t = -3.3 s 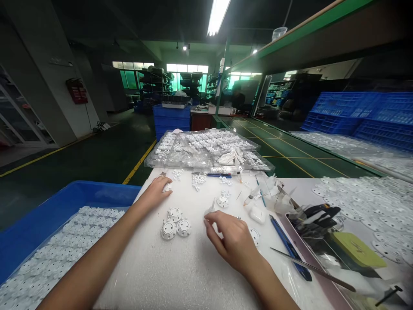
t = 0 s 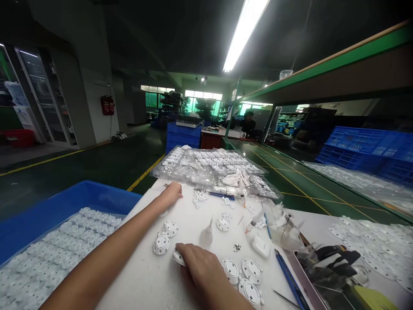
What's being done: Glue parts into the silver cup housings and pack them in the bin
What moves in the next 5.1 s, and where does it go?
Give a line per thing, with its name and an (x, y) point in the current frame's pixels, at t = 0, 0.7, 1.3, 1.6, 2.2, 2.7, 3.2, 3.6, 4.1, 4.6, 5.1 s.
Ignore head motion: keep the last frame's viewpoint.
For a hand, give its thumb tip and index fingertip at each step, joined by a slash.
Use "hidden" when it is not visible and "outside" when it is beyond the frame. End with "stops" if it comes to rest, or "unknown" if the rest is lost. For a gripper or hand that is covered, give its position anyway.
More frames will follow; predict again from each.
white and silver round cup housing: (180, 257) (197, 239) (205, 239) (204, 235) (199, 232) (198, 230) (192, 217) (190, 219) hidden hidden hidden
translucent glue squeeze bottle: (206, 237) hidden hidden hidden hidden hidden (207, 235) (223, 232) (216, 236) (216, 236) (221, 239)
left hand: (185, 194)/(182, 194) (193, 214)/(194, 211) (203, 234)/(202, 231) (204, 233)/(207, 217) (202, 247)/(203, 232) (196, 234)/(192, 233) (188, 219)/(188, 219) (188, 221)/(188, 224) (193, 229)/(201, 232) (193, 231)/(198, 235) (196, 233)/(197, 238)
right hand: (189, 263)/(176, 252) (202, 243)/(199, 232) (206, 241)/(204, 231) (207, 237)/(205, 228) (209, 241)/(205, 232) (211, 243)/(210, 226) (201, 237)/(204, 221) (209, 224)/(211, 228) (199, 229)/(203, 229) (201, 230)/(205, 227) (197, 236)/(206, 232)

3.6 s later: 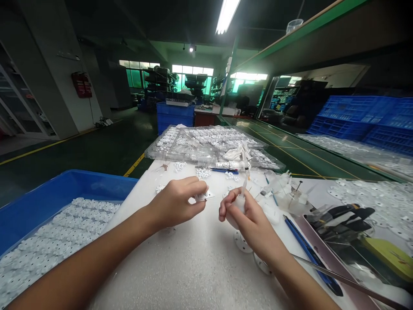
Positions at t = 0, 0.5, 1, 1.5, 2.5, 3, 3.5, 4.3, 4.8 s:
white and silver round cup housing: (203, 195) hidden hidden hidden (215, 213) stops
translucent glue squeeze bottle: (238, 205) (230, 210) (229, 210) (236, 212) (260, 198) (284, 218) (275, 222) stops
left hand: (199, 198)/(200, 202) (206, 206)/(216, 207) (207, 208)/(212, 211) (212, 209)/(213, 215) (222, 213)/(207, 201) (219, 211)/(206, 202) (219, 212)/(207, 202) stops
right hand: (226, 199)/(228, 202) (215, 205)/(217, 205) (216, 206)/(218, 203) (215, 213)/(221, 207) (256, 187)/(255, 182) (275, 208)/(284, 205) (267, 212)/(275, 208) stops

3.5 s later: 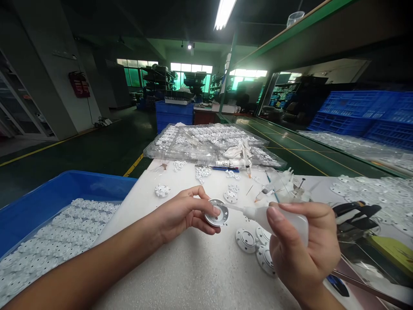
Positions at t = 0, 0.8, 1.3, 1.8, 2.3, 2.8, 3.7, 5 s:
white and silver round cup housing: (216, 213) (216, 214) (216, 214) (216, 214) (218, 214) (226, 225) (217, 209) (218, 222)
translucent glue squeeze bottle: (279, 222) (278, 225) (278, 222) (278, 221) (249, 188) (220, 207) hidden hidden
thin metal pick tool: hidden hidden hidden hidden hidden hidden (305, 180) (302, 209)
left hand: (220, 213)/(207, 202) (222, 215)/(209, 203) (222, 215)/(209, 202) (221, 213)/(208, 202) (209, 219)/(211, 225) (211, 227)/(216, 237) (222, 206)/(202, 197) (224, 221)/(209, 206)
right hand: (270, 212)/(279, 208) (269, 212)/(278, 210) (271, 212)/(279, 210) (268, 211)/(275, 207) (247, 187)/(250, 184) (210, 219)/(219, 201) (310, 180)/(307, 175) (330, 208)/(334, 210)

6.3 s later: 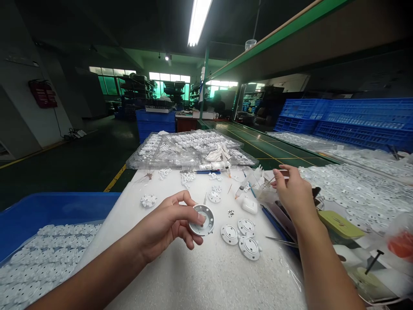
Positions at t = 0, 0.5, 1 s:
white and silver round cup housing: (201, 220) (206, 220) (214, 240)
left hand: (205, 218)/(192, 207) (208, 227)/(194, 223) (185, 182)/(183, 183)
right hand: (276, 169)/(279, 166) (222, 227)/(213, 212) (225, 241)/(221, 230)

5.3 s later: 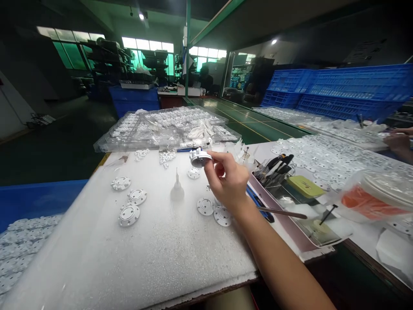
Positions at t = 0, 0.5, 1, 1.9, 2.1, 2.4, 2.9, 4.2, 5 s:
white and silver round cup housing: (200, 158) (201, 160) (176, 187) (166, 193) (166, 191) (165, 193) (164, 194) (148, 170) (158, 180)
translucent glue squeeze bottle: (177, 192) (177, 192) (177, 192) (177, 192) (177, 192) (177, 192) (177, 192) (177, 192) (223, 166)
right hand: (210, 160)/(209, 155) (209, 164)/(209, 158) (192, 186)/(185, 181) (179, 191)/(173, 188) (178, 191)/(175, 190) (178, 193)/(175, 193) (178, 195)/(172, 191) (179, 181)/(186, 170) (223, 161)/(236, 154)

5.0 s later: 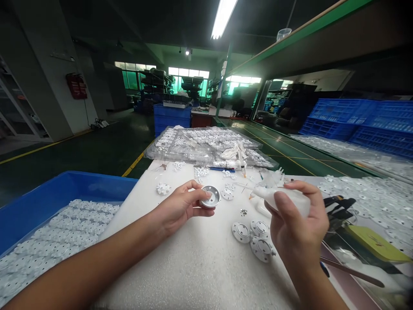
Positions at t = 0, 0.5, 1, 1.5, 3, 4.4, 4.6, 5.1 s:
white and silver round cup housing: (209, 197) (221, 217) (221, 217) stops
translucent glue squeeze bottle: (285, 201) (279, 228) (273, 227) (274, 224) (241, 196) hidden hidden hidden
thin metal pick tool: hidden hidden hidden hidden hidden (344, 177) (294, 181) (260, 200)
left hand: (213, 194)/(199, 193) (225, 214)/(213, 210) (226, 214)/(213, 210) (226, 215)/(213, 211) (223, 212)/(212, 209) stops
right hand: (281, 195)/(294, 190) (268, 218)/(284, 219) (265, 217)/(277, 216) (266, 215)/(277, 216) (233, 196)/(245, 190) (329, 177)/(345, 170) (308, 181)/(322, 175) (266, 200)/(272, 194)

